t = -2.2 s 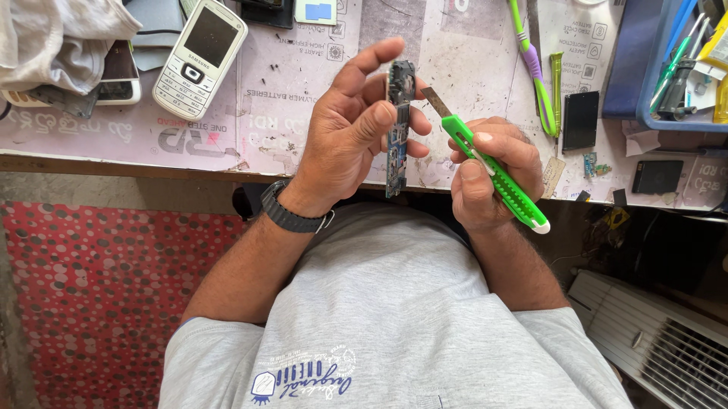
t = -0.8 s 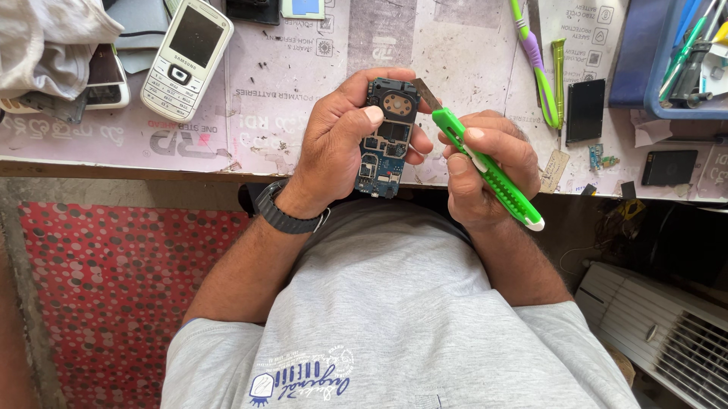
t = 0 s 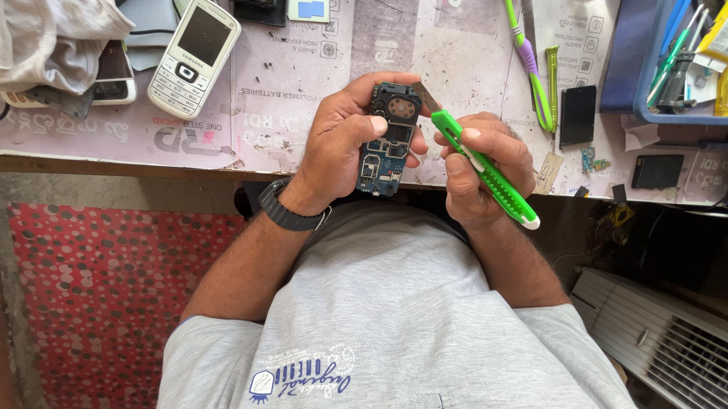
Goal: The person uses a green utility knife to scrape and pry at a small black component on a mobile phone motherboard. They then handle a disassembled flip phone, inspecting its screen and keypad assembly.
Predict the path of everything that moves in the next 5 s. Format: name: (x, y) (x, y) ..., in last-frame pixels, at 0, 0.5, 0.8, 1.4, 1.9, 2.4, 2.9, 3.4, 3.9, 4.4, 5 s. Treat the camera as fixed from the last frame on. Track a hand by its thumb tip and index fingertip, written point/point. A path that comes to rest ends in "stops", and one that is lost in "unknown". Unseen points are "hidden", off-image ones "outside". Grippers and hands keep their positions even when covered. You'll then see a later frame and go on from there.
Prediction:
green utility knife: (479, 160) (479, 163) (477, 170) (480, 172) (485, 167) (480, 169) (464, 175) (464, 175) (464, 172) (468, 170) (472, 168)
left hand: (379, 124)/(413, 78) (395, 130)/(418, 80) (394, 129)/(416, 79) (395, 126)/(421, 80) (390, 126)/(419, 83) (377, 133)/(420, 85) (378, 129)/(419, 81) (387, 127)/(418, 74) (389, 132)/(415, 69) (395, 130)/(413, 74) (402, 127)/(418, 71)
right hand: (455, 158)/(472, 132) (457, 160)/(473, 137) (456, 160)/(469, 142) (460, 162)/(473, 144) (464, 161)/(478, 141) (461, 160)/(473, 142) (441, 162)/(453, 150) (441, 161)/(454, 149) (440, 157)/(451, 145) (441, 158)/(455, 141) (447, 156)/(455, 136)

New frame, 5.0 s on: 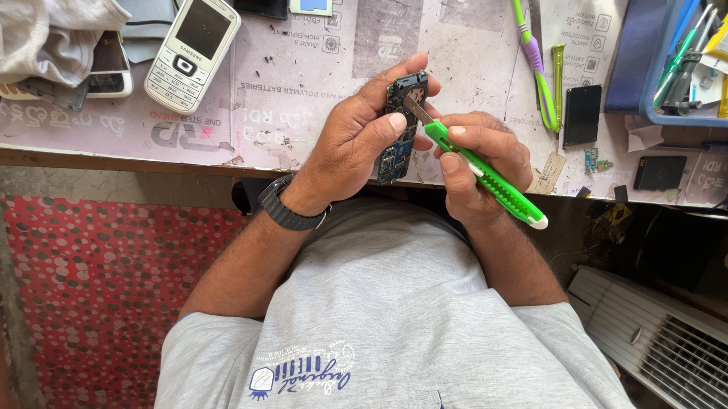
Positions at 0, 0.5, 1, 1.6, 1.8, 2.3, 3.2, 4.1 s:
green utility knife: (474, 165) (477, 163) (478, 165) (481, 165) (475, 166) (472, 166) (510, 162) (526, 172)
left hand: (401, 121)/(419, 62) (398, 121)/(417, 64) (403, 120)/(422, 66) (399, 123)/(425, 68) (401, 126)/(423, 73) (392, 109)/(427, 74) (394, 107)/(424, 78) (387, 105)/(420, 79)
right hand: (448, 152)/(457, 131) (448, 153)/(456, 132) (449, 156)/(457, 135) (452, 152)/(461, 131) (443, 156)/(453, 135) (438, 153)/(448, 135) (470, 143)/(492, 127) (494, 159)/(497, 130)

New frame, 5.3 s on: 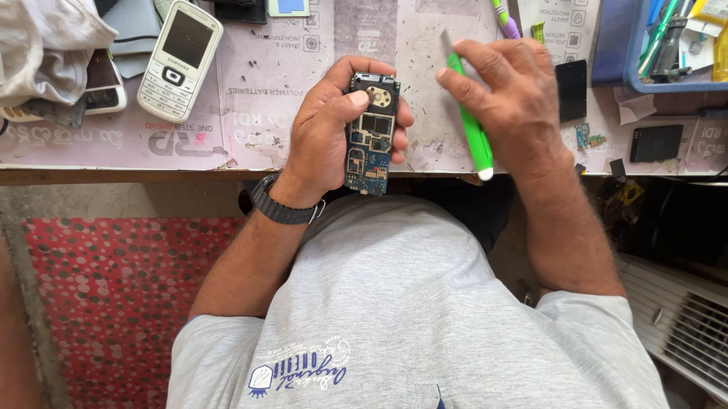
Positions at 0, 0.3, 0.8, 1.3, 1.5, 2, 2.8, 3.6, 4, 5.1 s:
green utility knife: (470, 110) (461, 72) stops
blue phone motherboard: (371, 133) (369, 133) (366, 141) (390, 132) (389, 133) (394, 134) (394, 135) stops
black plastic speaker cover: (375, 93) (373, 93) (371, 104) (387, 98) (384, 102) (387, 103) (391, 105) (392, 105) (392, 106) (393, 113)
left hand: (362, 95)/(388, 72) (352, 91)/(381, 72) (350, 97)/(379, 85) (381, 125)/(391, 82) (391, 129)/(394, 83) (395, 131)/(393, 87) (396, 133)/(397, 87) (397, 133)/(400, 89) (397, 136)/(400, 90) (400, 141)/(403, 94)
right hand: (460, 84)/(448, 75) (430, 102)/(443, 86) (387, 133)/(402, 107) (406, 121)/(419, 99) (404, 126)/(418, 102) (404, 128)/(417, 104) (407, 129)/(420, 105) (409, 129)/(425, 107) (410, 131)/(425, 109) (410, 141)/(424, 117)

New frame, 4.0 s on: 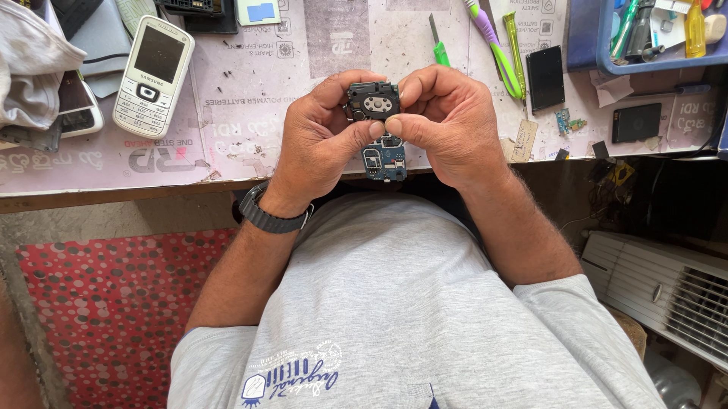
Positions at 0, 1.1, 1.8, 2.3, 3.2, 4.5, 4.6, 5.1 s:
black plastic speaker cover: (373, 100) (375, 107) (377, 111) (378, 112) (386, 101) (397, 98) stops
left hand: (381, 131)/(380, 83) (384, 135)/(384, 87) (385, 138)/(385, 90) (386, 140)/(386, 91) (388, 128)/(369, 72) (385, 131)/(370, 113) (385, 131)/(369, 115) (382, 127)/(369, 108)
right hand: (393, 125)/(407, 101) (394, 135)/(407, 109) (393, 137)/(408, 115) (394, 138)/(410, 116) (399, 128)/(413, 80) (406, 117)/(411, 76) (407, 119)/(414, 76) (406, 120)/(419, 77)

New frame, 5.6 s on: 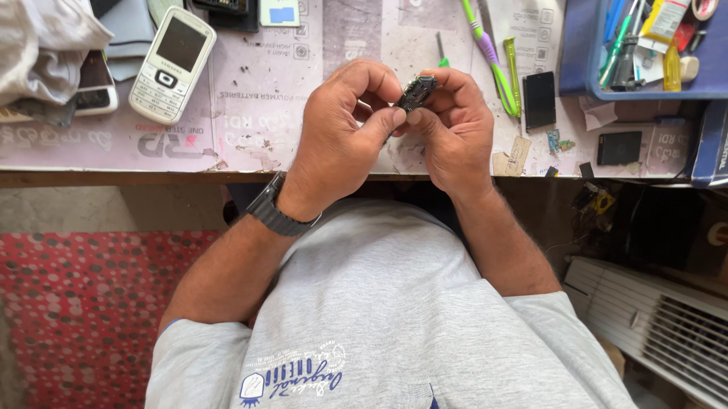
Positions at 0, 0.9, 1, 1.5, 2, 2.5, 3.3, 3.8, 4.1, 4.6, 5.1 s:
blue phone motherboard: (405, 109) (435, 125) (433, 125) (408, 135) (404, 134) (404, 134) (403, 134) (398, 132) (404, 131) (408, 134) (414, 135)
black plastic speaker cover: (417, 92) (448, 117) (444, 118) (428, 117) (425, 118) (426, 117) (425, 117) (409, 103) (413, 97) (417, 102) (423, 101)
left hand: (397, 115)/(392, 103) (421, 126)/(433, 125) (415, 128)/(429, 124) (400, 129)/(408, 120) (400, 130)/(407, 120) (400, 130)/(408, 120) (396, 129)/(403, 118) (403, 129)/(418, 74) (413, 117)/(432, 71) (416, 116)/(438, 83) (424, 117)/(448, 72)
right hand: (414, 114)/(425, 79) (435, 128)/(450, 100) (430, 129)/(448, 101) (416, 131)/(431, 98) (413, 133)/(427, 101) (413, 133)/(426, 101) (412, 133)/(425, 101) (408, 130)/(422, 85) (414, 128)/(431, 78) (413, 131)/(423, 83) (418, 128)/(425, 95)

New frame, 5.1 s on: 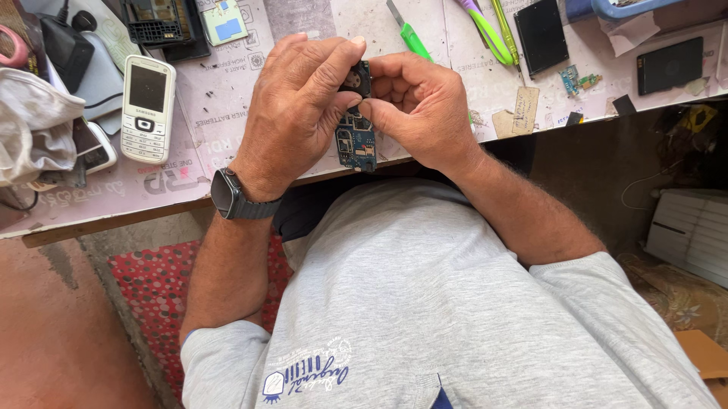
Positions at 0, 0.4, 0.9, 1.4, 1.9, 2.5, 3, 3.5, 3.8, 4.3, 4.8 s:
blue phone motherboard: (356, 117) (361, 118) (363, 115) (354, 99) (343, 113) (333, 111) (332, 109) (335, 109) (333, 109) (343, 105) (342, 100)
black plastic speaker cover: (356, 78) (361, 76) (357, 73) (355, 58) (346, 76) (337, 75) (341, 74) (344, 74) (336, 86) (335, 106) (338, 106)
left hand: (362, 96)/(362, 44) (358, 93)/(355, 45) (355, 93)/(351, 44) (352, 100)/(336, 46) (344, 111)/(347, 64) (332, 108)/(337, 62) (335, 105)/(339, 63) (340, 104)/(346, 70) (340, 104)/(343, 67) (334, 107)/(342, 66) (337, 100)/(340, 61)
right hand: (364, 106)/(362, 70) (367, 103)/(361, 71) (369, 99)/(362, 70) (373, 95)/(372, 55) (358, 102)/(360, 55) (347, 94)/(350, 53) (350, 98)/(358, 54) (350, 101)/(362, 61) (345, 104)/(358, 81) (354, 109)/(346, 111) (354, 108)/(348, 111)

